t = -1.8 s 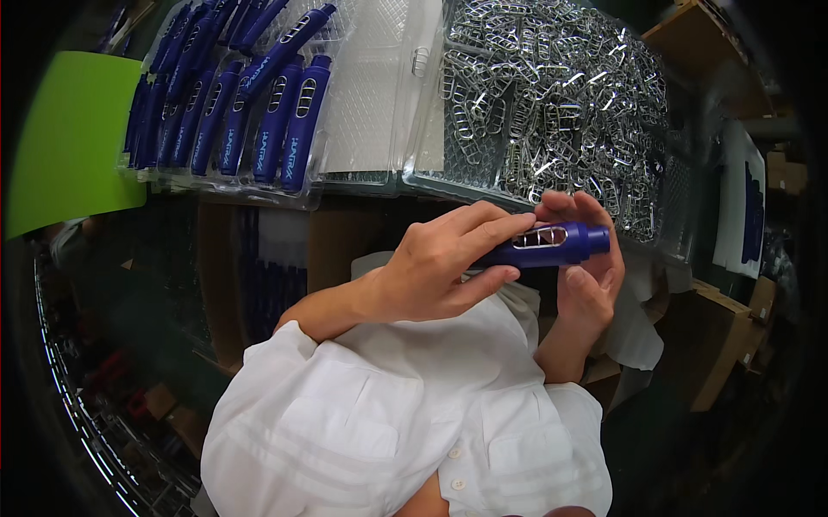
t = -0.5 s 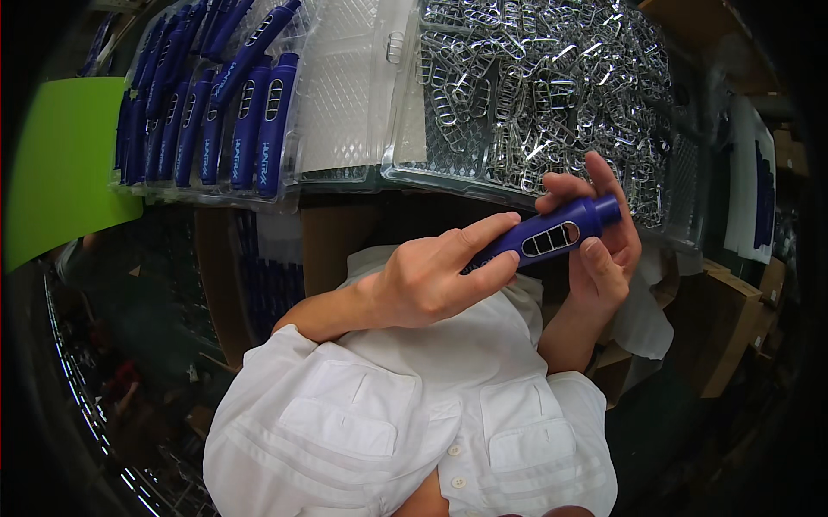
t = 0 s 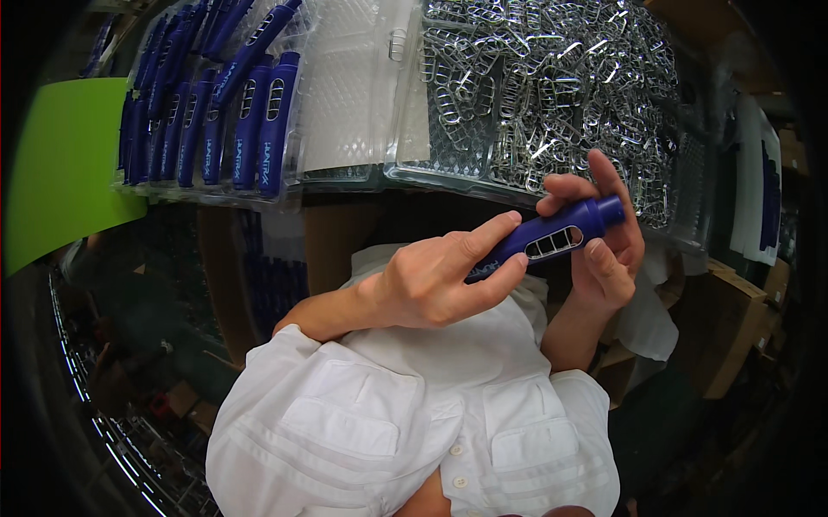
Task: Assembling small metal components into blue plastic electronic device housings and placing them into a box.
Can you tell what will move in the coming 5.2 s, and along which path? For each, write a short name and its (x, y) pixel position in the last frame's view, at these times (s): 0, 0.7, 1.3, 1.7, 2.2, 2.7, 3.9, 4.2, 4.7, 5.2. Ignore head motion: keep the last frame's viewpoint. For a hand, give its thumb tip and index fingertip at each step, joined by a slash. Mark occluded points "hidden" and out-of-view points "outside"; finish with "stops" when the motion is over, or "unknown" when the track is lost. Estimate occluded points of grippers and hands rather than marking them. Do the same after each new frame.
blue plastic housing: (541, 238) (343, 151) (222, 114) (206, 95) (199, 34) (213, 37) stops
blue plastic housing: hidden hidden hidden hidden hidden hidden hidden (173, 299) (503, 219) (502, 226)
chrome window frame insert: hidden hidden hidden hidden hidden hidden (636, 140) (616, 153) (490, 251) (488, 235)
left hand: (503, 268)/(515, 253) (368, 286)/(359, 174) (293, 255)/(254, 139) (271, 208)/(240, 107) (199, 59)/(189, 40) (136, 223)/(135, 204) (237, 240)/(231, 236) (168, 320)/(167, 291) (453, 267)/(479, 230) (455, 264)/(477, 232)
right hand: (596, 248)/(593, 148) (603, 209)/(524, 4) (569, 217)/(548, 116) (568, 205)/(547, 114) (563, 209)/(559, 148) (618, 144)/(626, 122) (648, 135)/(652, 122) (630, 146)/(635, 129) (521, 232)/(525, 225) (521, 218)/(525, 212)

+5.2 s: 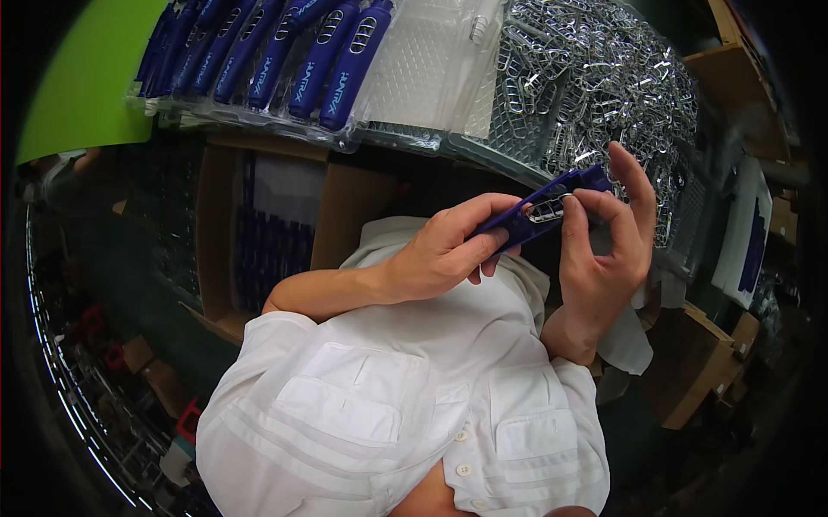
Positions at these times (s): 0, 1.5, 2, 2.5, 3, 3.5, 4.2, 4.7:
blue plastic housing: (537, 212) (531, 209) (538, 222) (534, 214) outside outside stops
chrome window frame insert: (547, 209) hidden (573, 221) (581, 206) hidden hidden hidden hidden
left hand: (500, 235)/(523, 210) (535, 234)/(542, 200) (526, 249)/(548, 191) (527, 241)/(551, 185) outside (136, 142)/(131, 116) (256, 187)/(251, 184) (234, 198)/(226, 190)
right hand: (576, 200)/(585, 195) (555, 198)/(579, 177) (607, 229)/(597, 163) (614, 206)/(605, 143) (631, 216)/(642, 168) (664, 219)/(675, 201) (651, 169)/(659, 153) (665, 149)/(671, 139)

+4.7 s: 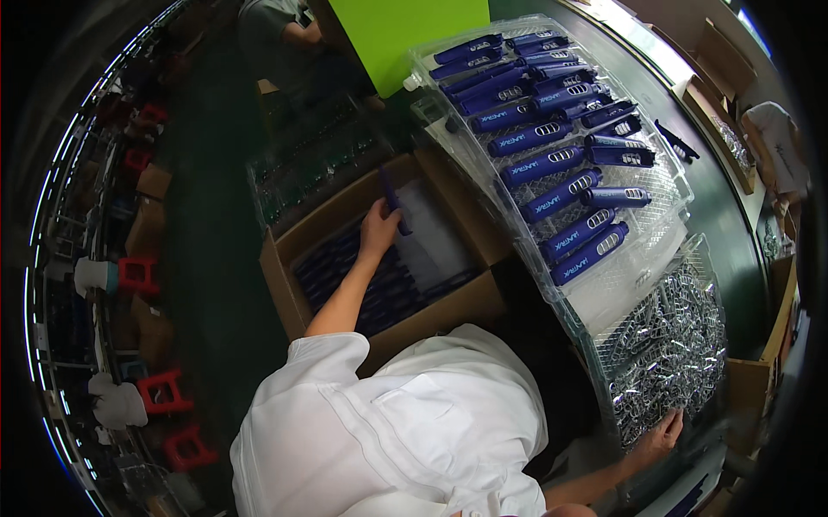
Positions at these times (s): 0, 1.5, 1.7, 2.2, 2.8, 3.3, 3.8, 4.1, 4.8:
blue plastic housing: (393, 203) (634, 376) (634, 369) (635, 384) (619, 403) (620, 406) (610, 404) stops
chrome window frame insert: hidden (610, 420) (614, 413) (632, 429) (631, 410) (623, 409) (612, 405) (611, 408) (614, 421)
left hand: (392, 212)/(388, 197) (613, 413)/(621, 396) (613, 407)/(623, 389) (621, 404)/(635, 385) (605, 409)/(615, 407) (598, 412)/(611, 409) (589, 408)/(606, 405) (588, 409)/(611, 402) (599, 404)/(599, 410)
right hand: (673, 413)/(681, 409) (610, 423)/(620, 418) (615, 417)/(628, 416) (627, 431)/(648, 416) (638, 415)/(650, 413) (636, 413)/(643, 412) (626, 409)/(630, 413) (632, 410)/(651, 409) (613, 404)/(630, 407)

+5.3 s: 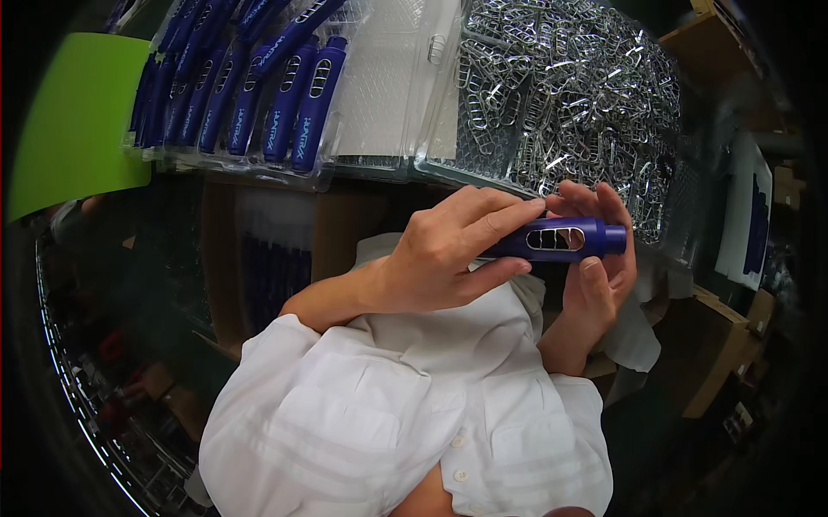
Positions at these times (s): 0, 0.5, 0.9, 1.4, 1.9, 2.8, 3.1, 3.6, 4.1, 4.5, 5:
blue plastic housing: (546, 240) (547, 233) (554, 221) outside hidden hidden hidden hidden hidden hidden hidden
blue plastic housing: hidden hidden hidden hidden hidden hidden hidden (267, 273) (282, 261) (553, 169) (516, 177)
chrome window frame insert: (555, 239) (565, 232) (571, 221) hidden hidden hidden hidden hidden hidden hidden hidden
chrome window frame insert: hidden hidden hidden hidden hidden hidden hidden hidden (628, 187) (603, 227) (549, 213)
left hand: (518, 262)/(539, 202) (518, 264)/(533, 200) (516, 253)/(537, 196) outside (126, 195)/(123, 172) (277, 262)/(274, 261) (291, 280)/(278, 264) (273, 287)/(253, 276) (273, 293)/(309, 238) (547, 215)/(552, 185) (524, 217)/(520, 185)
right hand: (590, 261)/(603, 178) (605, 240)/(600, 168) (610, 225)/(607, 156) (622, 222)/(633, 177) (631, 204)/(647, 183) (669, 174)/(670, 164) (660, 174)/(662, 163) (637, 154)/(639, 147) (632, 187)/(638, 176) (614, 227)/(619, 205) (564, 222)/(565, 204)

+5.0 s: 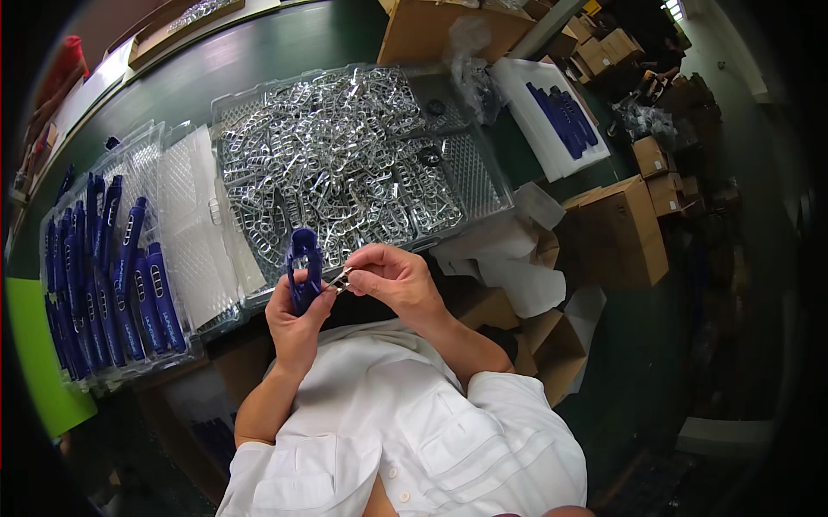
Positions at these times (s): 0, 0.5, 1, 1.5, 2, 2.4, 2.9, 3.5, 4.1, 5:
blue plastic housing: (304, 271) (346, 263) (336, 277) (339, 281) (340, 279) (345, 293) (351, 277) (347, 274) (127, 230) (118, 236)
chrome window frame insert: (339, 278) (349, 272) (331, 281) (337, 283) (341, 287) (344, 290) (360, 267) (352, 265) (123, 212) hidden
left hand: (327, 292)/(312, 273) (337, 297)/(344, 265) (335, 306)/(340, 278) (335, 306)/(339, 284) (333, 290)/(346, 285) (346, 323)/(329, 273) (349, 317)/(320, 271) (343, 319)/(327, 290) (130, 239)/(115, 227) (192, 439)/(193, 436)
right hand: (353, 275)/(347, 263) (362, 258)/(361, 248) (344, 261)/(343, 256) (336, 269)/(333, 241) (339, 274)/(334, 259) (368, 295)/(354, 231) (379, 270)/(359, 224) (372, 267)/(352, 223) (396, 226)/(386, 199) (359, 162)/(349, 152)

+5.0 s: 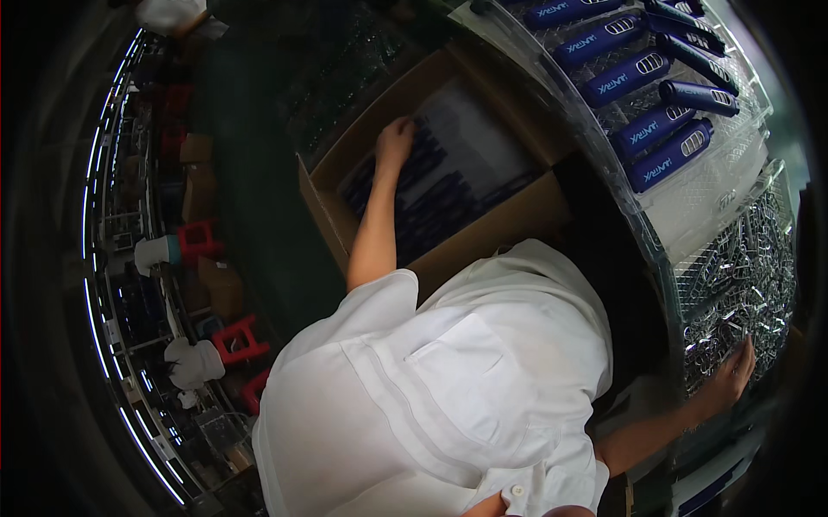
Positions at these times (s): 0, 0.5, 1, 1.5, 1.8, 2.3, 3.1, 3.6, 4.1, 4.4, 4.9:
blue plastic housing: hidden hidden (413, 130) (646, 335) (665, 358) (667, 367) (673, 355) (672, 368) (688, 366) (687, 361) (715, 341)
chrome window frame insert: hidden hidden hidden (709, 404) (677, 380) (670, 367) (673, 368) (675, 368) (692, 369) (691, 365) (721, 344)
left hand: (410, 121)/(412, 120) (422, 173)/(422, 152) (407, 127)/(417, 116) (653, 320)/(655, 335) (645, 363)/(669, 359) (645, 362)/(668, 361) (666, 353)/(663, 360) (672, 361)/(679, 359) (658, 375)/(701, 351) (658, 368)/(699, 345) (687, 347)/(728, 325)
right hand: (741, 346)/(748, 334) (732, 388)/(738, 385) (730, 388)/(732, 386) (708, 416)/(719, 407) (685, 388)/(696, 390) (685, 375)/(693, 376) (680, 355)/(695, 354) (686, 365)/(704, 365) outside outside (639, 466)/(663, 482)

